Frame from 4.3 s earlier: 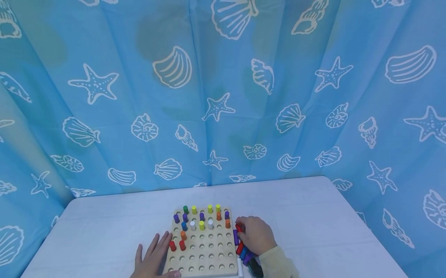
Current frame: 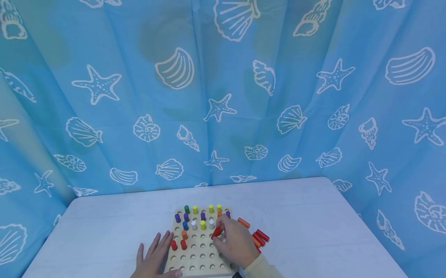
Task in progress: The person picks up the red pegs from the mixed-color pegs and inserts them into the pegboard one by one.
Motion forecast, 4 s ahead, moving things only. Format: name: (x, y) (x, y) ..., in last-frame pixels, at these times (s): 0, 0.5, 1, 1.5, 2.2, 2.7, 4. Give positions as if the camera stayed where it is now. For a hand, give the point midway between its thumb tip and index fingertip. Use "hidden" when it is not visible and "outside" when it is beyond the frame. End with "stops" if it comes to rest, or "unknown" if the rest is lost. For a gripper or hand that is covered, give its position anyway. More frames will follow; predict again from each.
red peg: (217, 232) (210, 235) (204, 237) (200, 239) (197, 240) stops
right hand: (218, 230) (211, 232) (206, 234) (202, 235) (200, 237) (198, 238) (196, 240)

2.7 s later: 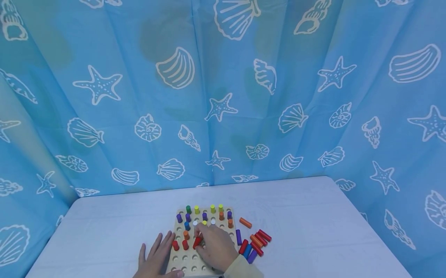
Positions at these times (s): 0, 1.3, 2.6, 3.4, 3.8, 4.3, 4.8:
right hand: (199, 239) (198, 240) (206, 233) (220, 229) (228, 228) (240, 225) (248, 222)

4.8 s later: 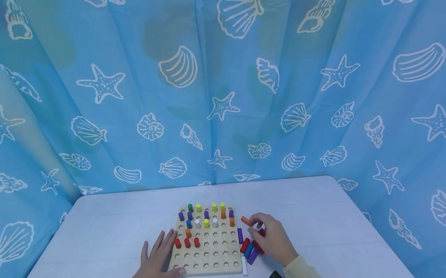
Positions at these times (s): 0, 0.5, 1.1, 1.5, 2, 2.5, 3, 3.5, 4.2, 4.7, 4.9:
red peg: (267, 233) (267, 233) (267, 233) (267, 233) (265, 232) (265, 232) (264, 228) (264, 226) (266, 222) (264, 223) (261, 224)
right hand: (250, 221) (258, 220) (263, 220) (264, 222) (265, 224) (264, 224) (264, 222) (265, 221) (266, 217) (263, 215) (261, 216)

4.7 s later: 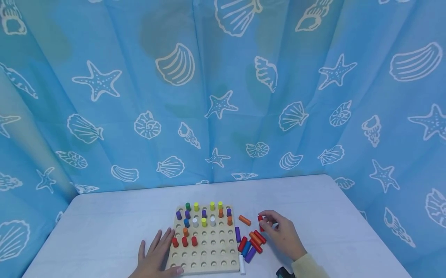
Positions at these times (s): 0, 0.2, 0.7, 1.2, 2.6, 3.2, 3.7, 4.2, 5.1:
red peg: (261, 222) (259, 222) (250, 223) (242, 225) (223, 229) (216, 232) (212, 234) (208, 237) (206, 239)
right hand: (261, 214) (258, 215) (250, 215) (242, 217) (225, 222) (218, 224) (214, 227) (211, 230) (209, 233)

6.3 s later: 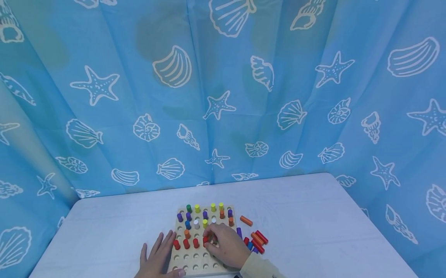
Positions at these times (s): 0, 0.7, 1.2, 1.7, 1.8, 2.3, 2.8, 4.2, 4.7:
right hand: (207, 238) (210, 237) (219, 232) (230, 228) (232, 227) (244, 224) (251, 223) (260, 227) (259, 228)

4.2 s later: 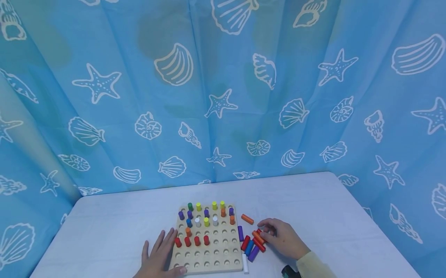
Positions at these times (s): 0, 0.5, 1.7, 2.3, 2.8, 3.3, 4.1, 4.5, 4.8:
red peg: (261, 233) (261, 233) (263, 228) (264, 225) (262, 225) (258, 225) (247, 226) (242, 227) (238, 228)
right hand: (261, 226) (261, 227) (264, 222) (265, 219) (262, 219) (258, 218) (248, 219) (243, 220) (240, 221)

